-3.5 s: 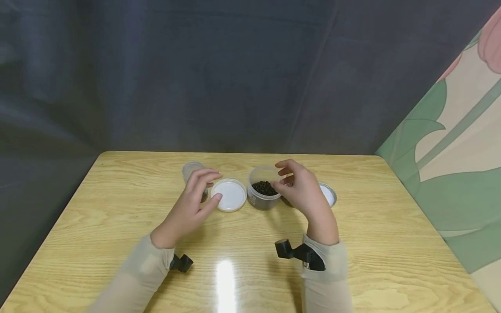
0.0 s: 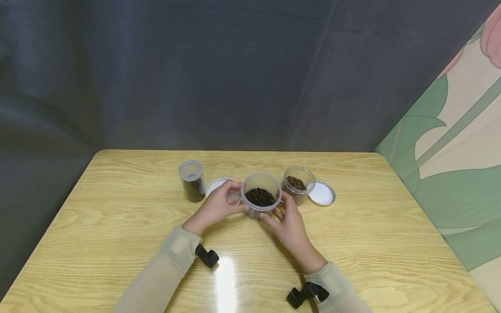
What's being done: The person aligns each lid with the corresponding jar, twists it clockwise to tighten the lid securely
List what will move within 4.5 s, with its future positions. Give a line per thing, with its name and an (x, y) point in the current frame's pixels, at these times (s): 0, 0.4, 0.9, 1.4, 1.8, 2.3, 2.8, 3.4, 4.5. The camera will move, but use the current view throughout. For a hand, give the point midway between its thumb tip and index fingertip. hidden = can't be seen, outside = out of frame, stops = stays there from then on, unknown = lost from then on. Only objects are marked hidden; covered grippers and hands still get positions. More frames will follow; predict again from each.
wide clear jar of coffee beans: (261, 196) (261, 198) (260, 201) (259, 207) (258, 209) stops
white plastic lid: (221, 190) (221, 190) (221, 190) (221, 190) (221, 190) (221, 190) (224, 193) (224, 192) (233, 177)
left hand: (252, 198) (252, 198) (252, 199) (250, 206) (249, 207) (243, 201) (234, 208) (235, 207) (237, 178)
right hand: (275, 203) (275, 205) (273, 207) (274, 212) stops

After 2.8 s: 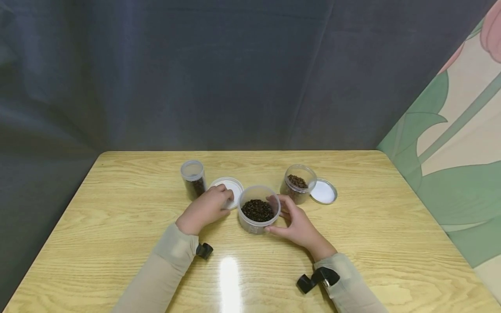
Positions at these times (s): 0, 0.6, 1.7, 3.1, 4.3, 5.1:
white plastic lid: (226, 192) (226, 191) (234, 176) (257, 198) stops
left hand: (236, 207) (237, 206) (238, 177) (252, 186) (258, 199) (257, 202)

